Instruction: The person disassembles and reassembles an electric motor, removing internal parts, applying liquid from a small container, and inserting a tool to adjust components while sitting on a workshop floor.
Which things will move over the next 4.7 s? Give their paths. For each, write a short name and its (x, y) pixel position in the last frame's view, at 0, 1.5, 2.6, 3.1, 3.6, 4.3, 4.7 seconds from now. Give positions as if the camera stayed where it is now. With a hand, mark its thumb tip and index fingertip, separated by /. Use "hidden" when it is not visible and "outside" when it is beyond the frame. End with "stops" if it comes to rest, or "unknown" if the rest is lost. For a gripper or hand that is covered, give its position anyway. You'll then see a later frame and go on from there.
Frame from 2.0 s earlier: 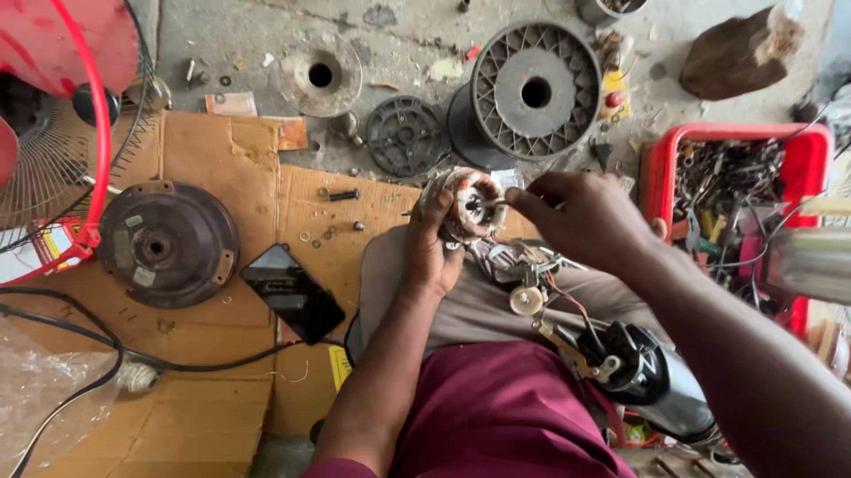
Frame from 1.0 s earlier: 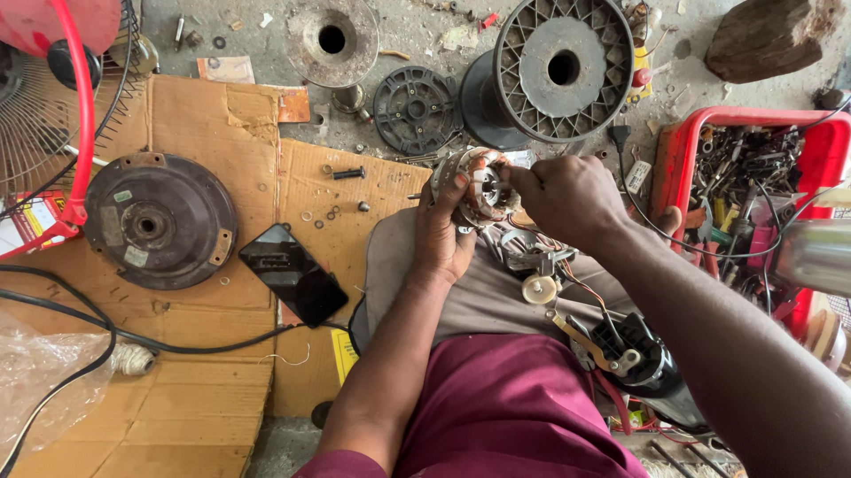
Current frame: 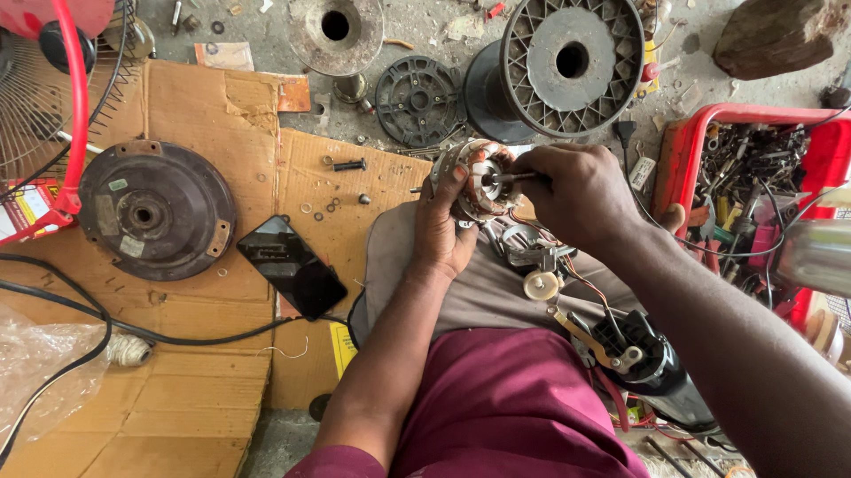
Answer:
metal motor end cover with black gearbox and white gear: (531, 252) (531, 252) (540, 242) (575, 213) (601, 226) (567, 226) (556, 238)
left hand: (457, 170)/(470, 150) (456, 169)/(467, 149) (440, 170)/(467, 148) (443, 163)/(461, 140) (445, 166)/(462, 144) (424, 167)/(457, 147) (443, 169)/(466, 143)
right hand: (518, 178)/(512, 167) (498, 163)/(518, 158) (567, 278)/(552, 259) (584, 256)/(590, 205) (594, 256)/(613, 186) (563, 247)/(567, 199) (552, 267)/(565, 222)

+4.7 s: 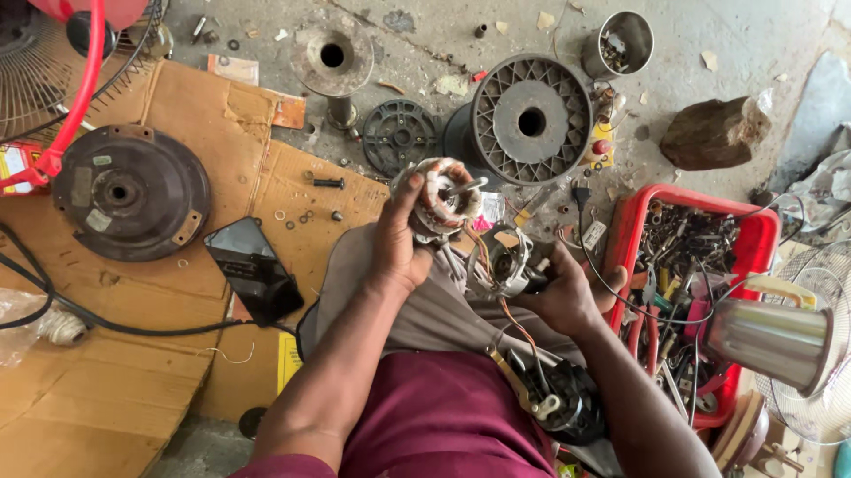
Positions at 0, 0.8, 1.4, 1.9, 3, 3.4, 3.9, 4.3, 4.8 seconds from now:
electric motor body with copper windings and shaft: (439, 198) (448, 198) (436, 217) (459, 255) (477, 258) (477, 257) (467, 258) (470, 238) (463, 221)
metal motor end cover with black gearbox and white gear: (511, 263) (524, 266) (528, 257) (559, 268) (577, 270) (570, 267) (557, 278) (512, 245) (489, 219)
left hand: (414, 176)/(438, 163) (467, 186)/(455, 163) (459, 213)/(427, 177) (492, 272)/(453, 222) (526, 287)/(446, 230) (522, 283)/(454, 230) (480, 243)/(467, 225) (465, 199)/(485, 215) (453, 185)/(461, 203)
right hand: (507, 294)/(522, 254) (535, 301)/(543, 240) (538, 292)/(553, 246) (574, 307)/(603, 273) (614, 305)/(631, 278) (602, 302)/(620, 274) (578, 305)/(596, 206) (517, 231)/(536, 217) (486, 217)/(511, 203)

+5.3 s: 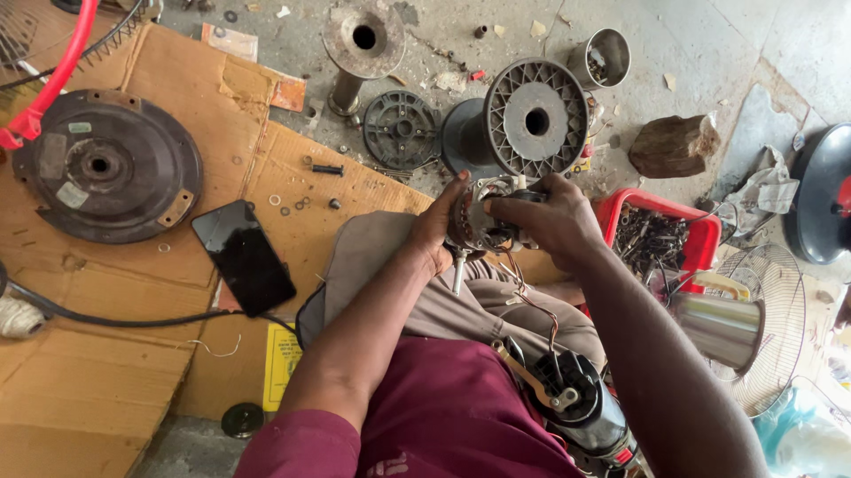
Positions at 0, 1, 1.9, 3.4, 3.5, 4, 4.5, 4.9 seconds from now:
metal motor end cover with black gearbox and white gear: (503, 212) (543, 223) (528, 208) (545, 214) (537, 212) (533, 232) (525, 224) (506, 240)
left hand: (461, 174)/(481, 196) (493, 239)/(488, 210) (492, 224)/(486, 196) (508, 232)/(486, 193) (501, 232)/(488, 198) (469, 236)/(475, 220) (456, 211)/(478, 224) (460, 195)/(489, 207)
right hand: (495, 208)/(519, 201) (555, 192)/(547, 207) (534, 196)/(548, 202) (558, 193)/(552, 192) (550, 194)/(540, 192) (551, 209)/(550, 226) (541, 217)/(541, 222) (498, 223)/(496, 216)

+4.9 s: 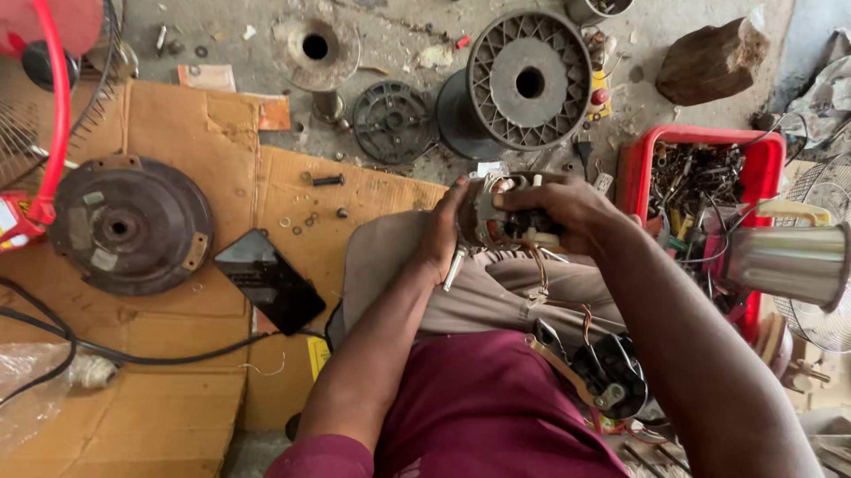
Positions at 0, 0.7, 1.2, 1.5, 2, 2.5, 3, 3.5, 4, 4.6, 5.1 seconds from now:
electric motor body with copper windings and shaft: (479, 212) (478, 216) (472, 217) (478, 218) (480, 220) (477, 221) (468, 213) (474, 221) (502, 243) (513, 240) (539, 233)
metal motor end cover with black gearbox and white gear: (516, 215) (511, 215) (506, 215) (517, 227) (520, 231) (525, 238) (503, 220) (511, 235) (546, 252) (550, 255) (550, 241)
left hand: (462, 178)/(497, 182) (464, 189)/(487, 192) (460, 192)/(480, 194) (463, 198)/(478, 181) (469, 200)/(469, 179) (478, 213)/(480, 193) (456, 186)/(472, 181) (474, 193)/(473, 186) (490, 210)/(479, 246) (588, 298)/(516, 215) (514, 216)/(526, 207)
right hand: (503, 201)/(502, 192) (501, 202)/(497, 193) (494, 203)/(498, 200) (513, 235)/(513, 188) (523, 243)/(523, 184) (527, 245)/(509, 218) (493, 231)/(513, 188) (506, 255)/(513, 217) (543, 284)/(548, 217) (541, 296)/(548, 217) (649, 224)/(597, 207)

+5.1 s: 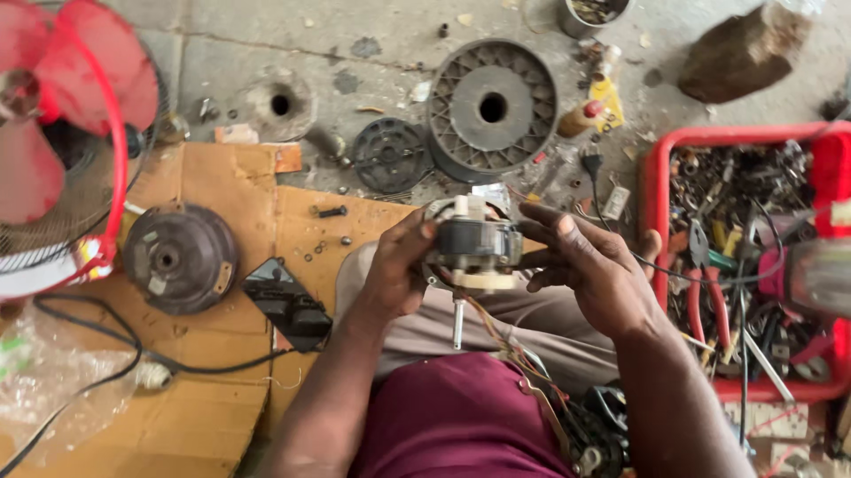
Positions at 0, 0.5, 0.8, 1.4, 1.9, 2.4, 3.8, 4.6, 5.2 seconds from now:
electric motor body with copper windings and shaft: (463, 239) (509, 247) (521, 250) (536, 251) (547, 261) (574, 275) (536, 278) (511, 267) (500, 230)
metal motor end cover with black gearbox and white gear: (475, 246) (453, 227) (466, 227) (481, 225) (486, 236) (503, 251) (469, 249) (453, 244) (498, 254)
left hand: (424, 224)/(455, 214) (453, 210)/(521, 206) (479, 203)/(555, 222) (471, 220)/(550, 226) (457, 228)/(538, 224) (454, 231)/(537, 230) (466, 240)/(532, 236) (465, 221)/(545, 242) (444, 229)/(478, 210)
right hand: (568, 221)/(531, 207) (589, 291)/(581, 278) (629, 287)/(612, 319) (630, 287)/(624, 330) (635, 288)/(621, 343) (624, 332)/(617, 301) (622, 293)/(622, 340) (631, 297)/(595, 328) (600, 317)/(604, 223)

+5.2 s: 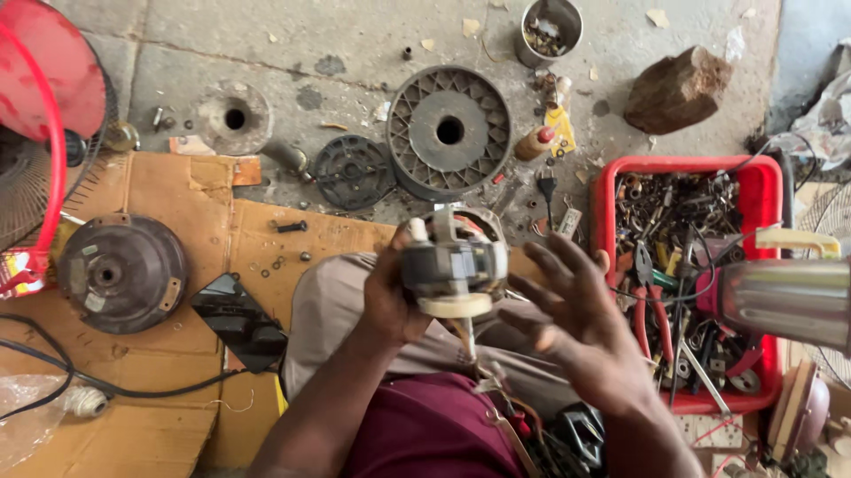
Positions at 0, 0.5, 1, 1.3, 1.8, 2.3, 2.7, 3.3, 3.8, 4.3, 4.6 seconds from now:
electric motor body with copper windings and shaft: (455, 246) (429, 254) (409, 235) (406, 231) (407, 231) (413, 233) (411, 235) (419, 235) (387, 229) (405, 236) (405, 235)
metal motor end cover with black gearbox and white gear: (452, 270) (455, 275) (425, 243) (423, 238) (424, 239) (432, 242) (430, 245) (444, 241) (417, 252) (416, 255) (424, 258)
left hand: (398, 244)/(434, 225) (396, 212)/(439, 214) (394, 205)/(411, 205) (392, 202)/(409, 202) (392, 203)/(408, 203) (400, 205)/(414, 206) (399, 204)/(414, 207) (398, 201)/(410, 203) (368, 206)/(379, 198) (398, 215)/(395, 202) (396, 214)/(393, 204)
right hand: (546, 334)/(553, 240) (435, 327)/(473, 225) (399, 269)/(433, 204) (400, 263)/(428, 203) (406, 267)/(441, 206) (415, 273)/(450, 213) (417, 277)/(448, 204) (455, 292)/(448, 282) (446, 293)/(438, 289) (401, 293)/(443, 200) (421, 293)/(445, 211)

